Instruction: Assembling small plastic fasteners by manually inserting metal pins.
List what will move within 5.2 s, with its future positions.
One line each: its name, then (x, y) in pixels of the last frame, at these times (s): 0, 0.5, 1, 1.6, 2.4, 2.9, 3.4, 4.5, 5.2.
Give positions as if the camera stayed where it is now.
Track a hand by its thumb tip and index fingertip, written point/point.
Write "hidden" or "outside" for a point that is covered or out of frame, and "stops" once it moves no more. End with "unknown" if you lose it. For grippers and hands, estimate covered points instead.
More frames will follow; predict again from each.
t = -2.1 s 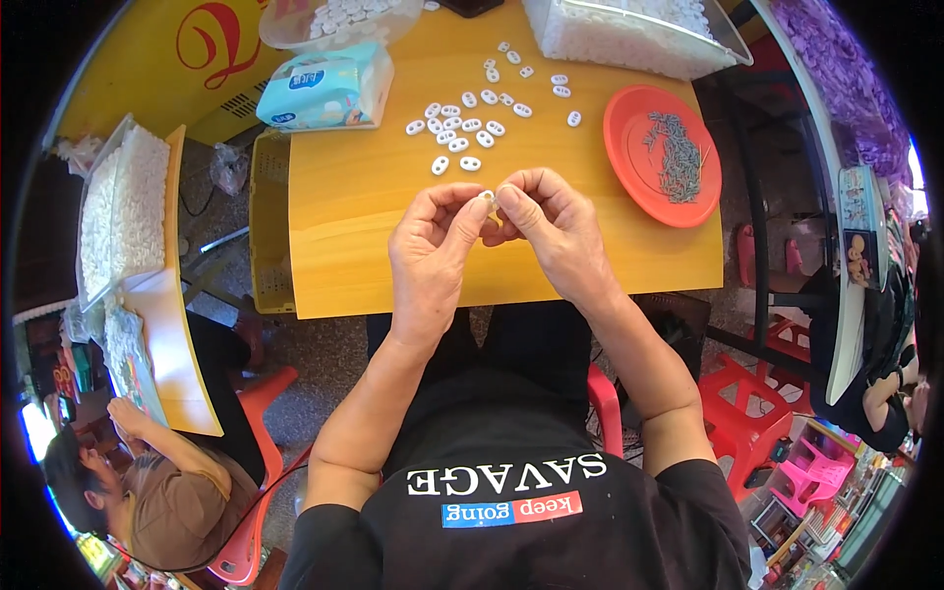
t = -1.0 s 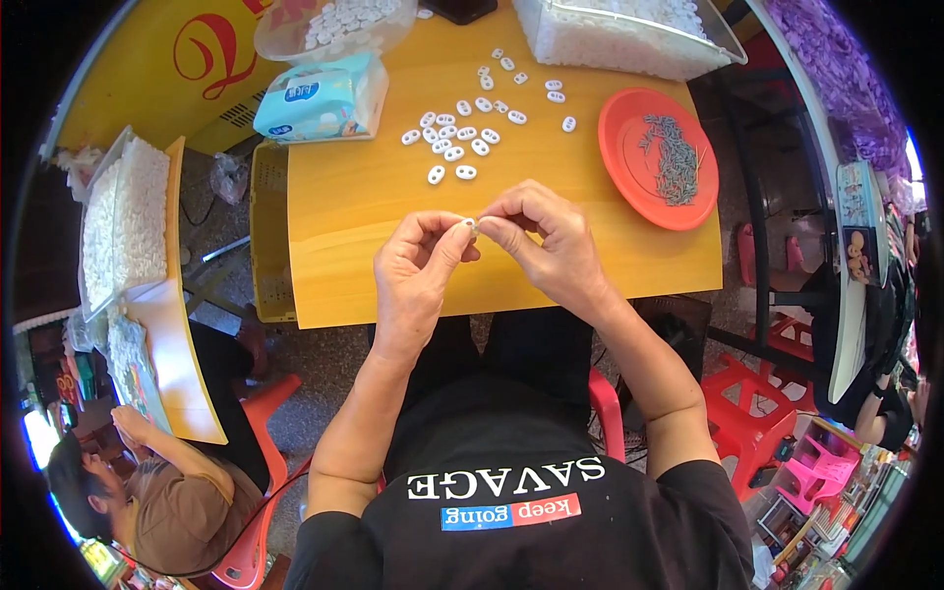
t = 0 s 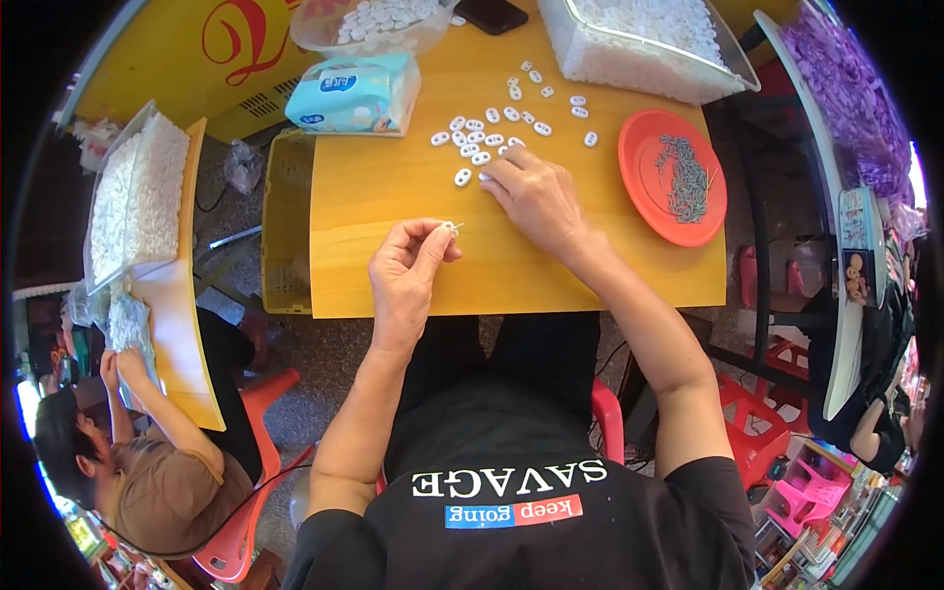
white plastic fastener base: (448, 227) (470, 210) (478, 212) (481, 213) (486, 249) (446, 248) (395, 225) hidden hidden
small metal pin: (459, 226) (481, 208) (488, 214) hidden hidden hidden hidden hidden hidden
white oval two-hole fastener cap: (484, 177) (491, 205) (495, 207) (489, 210) (472, 248) (432, 249) (394, 223) hidden hidden
white plastic fastener base: (528, 117) (528, 117) (528, 117) (528, 117) (528, 117) (528, 117) (528, 117) hidden (530, 172)
left hand: (444, 231)/(446, 226) (465, 214)/(466, 209) (475, 216)/(476, 213) (478, 216)/(479, 213) (491, 256)/(515, 229) (448, 253)/(475, 234) (400, 224)/(413, 200) unknown
right hand: (488, 183)/(491, 169) (511, 198)/(493, 190) (510, 208)/(499, 189) (502, 214)/(497, 197) (499, 239)/(493, 178) (462, 251)/(466, 173) (461, 240)/(458, 179) (526, 122)/(523, 114) (557, 173)/(538, 163)

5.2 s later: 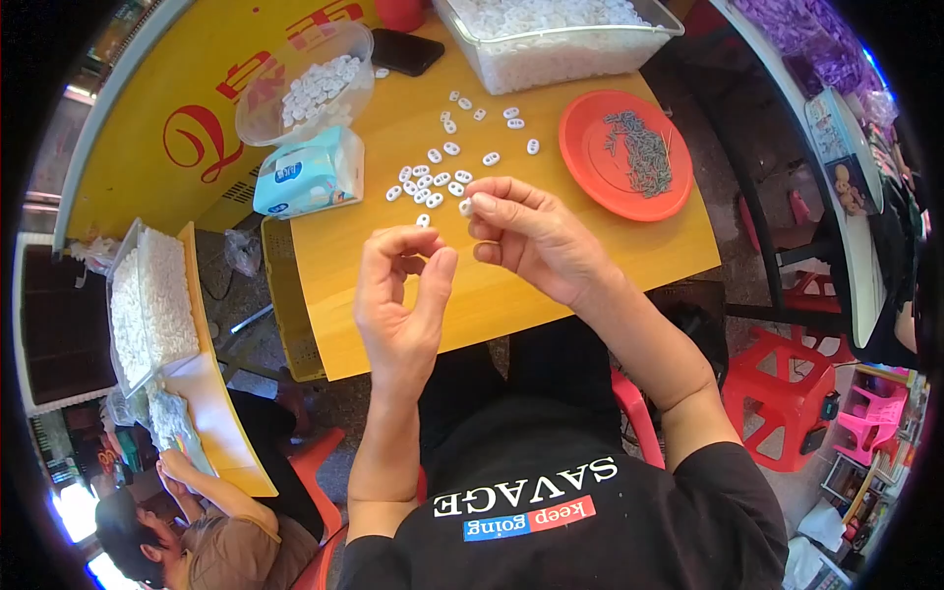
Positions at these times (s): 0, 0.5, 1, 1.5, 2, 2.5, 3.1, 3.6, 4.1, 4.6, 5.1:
white plastic fastener base: (466, 206) (467, 229) (480, 247) (480, 255) (482, 248) (475, 257) (473, 258) (470, 253) (475, 257) (459, 250) (449, 252)
small metal pin: hidden hidden hidden hidden hidden (489, 253) (486, 259) (485, 258) (484, 257) (471, 253) (461, 249)
left hand: (448, 256)/(430, 239) (460, 246)/(457, 239) (468, 253)/(471, 248) (471, 258)/(470, 252) (470, 251)/(472, 245) (471, 261)/(471, 255) (474, 261)/(473, 258) (471, 256)/(469, 253) (474, 262)/(473, 260) (458, 254)/(459, 251) (448, 255)/(450, 252)
right hand: (490, 199)/(472, 195) (482, 227)/(468, 217) (563, 194)/(562, 188) (619, 162)/(626, 158) (582, 161)/(574, 146) (498, 243)/(488, 242) (495, 247)/(489, 245) (488, 248)/(484, 246) (490, 258)/(494, 252) (477, 239)/(477, 242) (495, 160)/(493, 152)

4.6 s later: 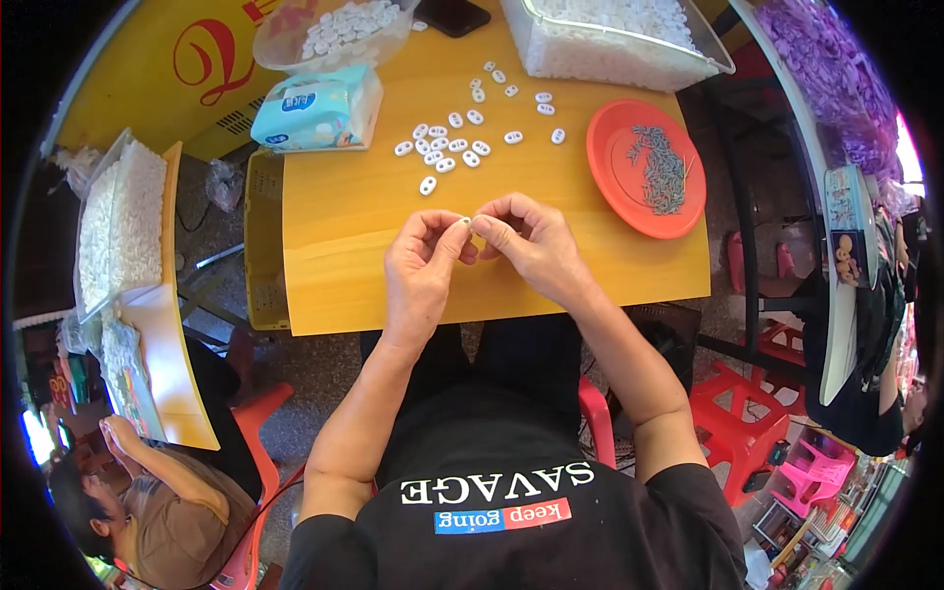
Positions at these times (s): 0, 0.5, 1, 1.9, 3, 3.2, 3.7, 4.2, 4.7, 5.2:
white plastic fastener base: (466, 221) (454, 221) (469, 221) (468, 214) (466, 213) (465, 216) (469, 218) (455, 237) (456, 243) (289, 216)
white oval two-hole fastener cap: (513, 137) (514, 138) (500, 190) (478, 202) (480, 201) (474, 208) (476, 211) (460, 229) (457, 239) (290, 214)
left hand: (462, 226)/(463, 222) (451, 224)/(452, 221) (461, 224)/(462, 220) (462, 217)/(462, 216) (465, 219)/(463, 214) (464, 219)/(463, 217) (463, 228)/(463, 219) (463, 251)/(478, 205) (458, 249)/(478, 241) (302, 216)/(299, 195)
right hand: (485, 214)/(482, 218) (517, 140)/(516, 131) (509, 186)/(497, 173) (500, 207)/(494, 192) (498, 211)/(492, 193) (490, 218)/(485, 196) (493, 219)/(484, 200) (481, 233)/(480, 187) (468, 248)/(471, 190) (486, 185)/(478, 164)

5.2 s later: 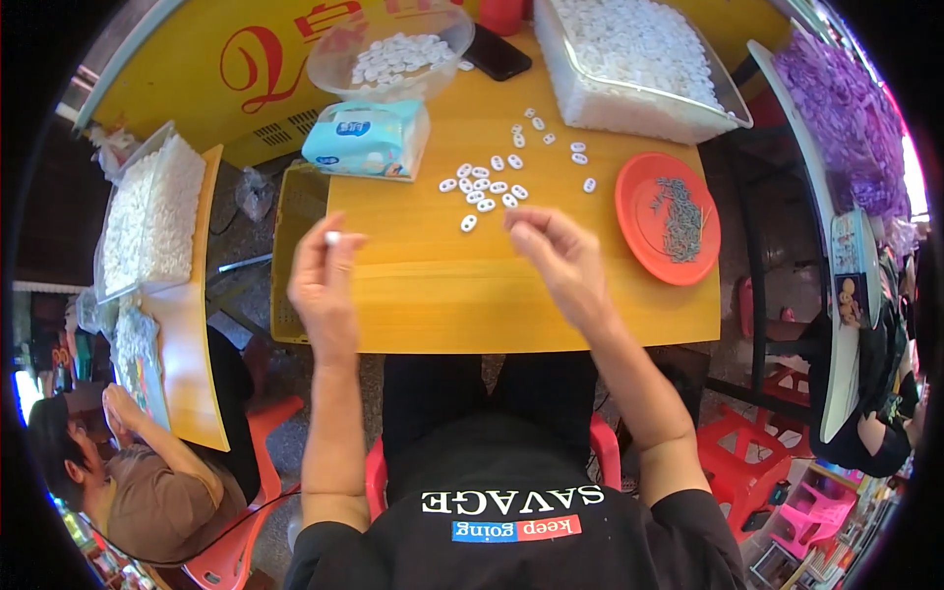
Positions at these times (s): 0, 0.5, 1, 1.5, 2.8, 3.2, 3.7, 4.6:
white plastic fastener base: (549, 137) (546, 140) (538, 173) (510, 240) (527, 272) (527, 272) (528, 273) hidden
left hand: (346, 240)/(343, 219) (335, 256)/(309, 227) (483, 258)/(484, 237) (501, 247)/(503, 241) (517, 277)/(517, 273) stops
right hand: (521, 228)/(514, 207) (548, 143)/(554, 139) (548, 170)/(548, 172) (525, 241)/(513, 242) (660, 216)/(666, 211) (671, 220)/(675, 213) (654, 221)/(656, 215) (661, 221)/(666, 217)

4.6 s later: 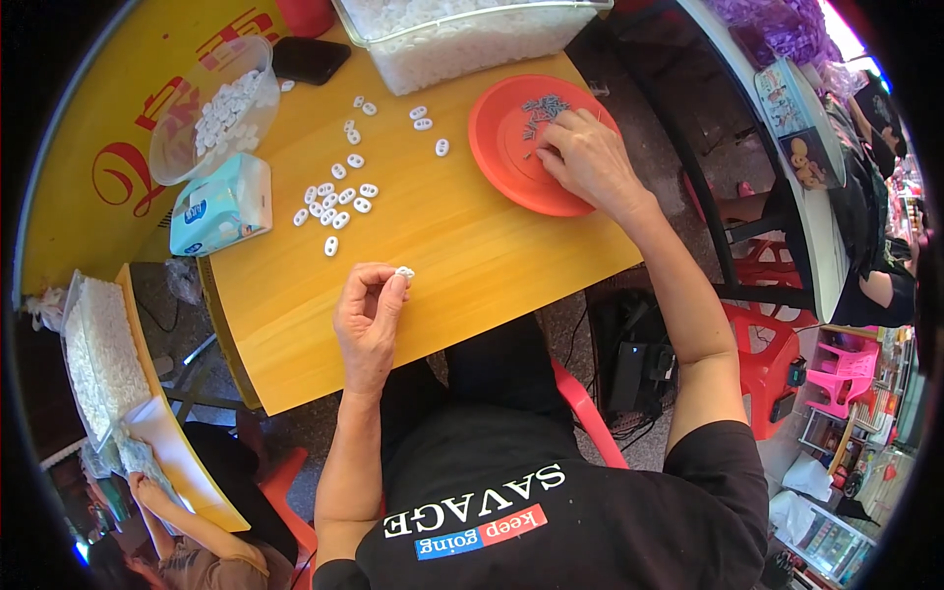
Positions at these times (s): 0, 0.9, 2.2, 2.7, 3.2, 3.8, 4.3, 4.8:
right hand: (548, 149)/(552, 142) (562, 144)/(565, 138) (409, 266)/(407, 274) (410, 263)/(405, 279) (406, 272)/(407, 275) (403, 260)/(405, 264) (410, 266)/(404, 251) (406, 272)/(396, 241)

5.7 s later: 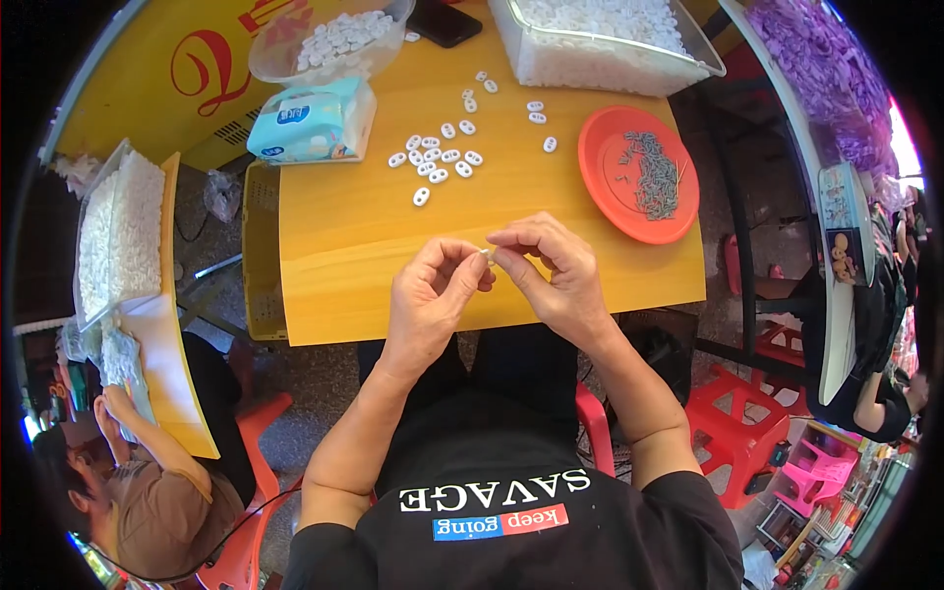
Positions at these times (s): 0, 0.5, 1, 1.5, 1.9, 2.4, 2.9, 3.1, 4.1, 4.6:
white plastic fastener base: (485, 254) (484, 260) (440, 233) (444, 229) (456, 222) (458, 229) (468, 238) (472, 239) (473, 239) (471, 247)
small metal pin: (493, 251) (470, 240) (450, 231) (454, 225) (466, 221) (468, 230) (479, 233) (483, 233) hidden hidden
white oval two-hole fastener cap: (474, 158) (474, 158) (474, 158) (476, 175) (482, 203) (480, 224) (496, 221) (497, 224) (484, 234) (478, 240)
left hand: (481, 260)/(482, 258) (480, 267)/(479, 266) (436, 237)/(440, 235) (439, 233)/(441, 231) (451, 232)/(452, 226) (453, 238)/(455, 228) (463, 246)/(463, 238) (467, 244)/(465, 240) (473, 244)/(470, 246) (462, 252)/(465, 241)
right hand: (502, 255)/(498, 236) (495, 260)/(494, 237) (492, 151)/(485, 145) (486, 180)/(480, 168) (503, 204)/(486, 198) (496, 221)/(487, 217) (511, 223)/(501, 202) (516, 226)/(502, 208) (499, 237)/(490, 220) (495, 242)/(483, 218)

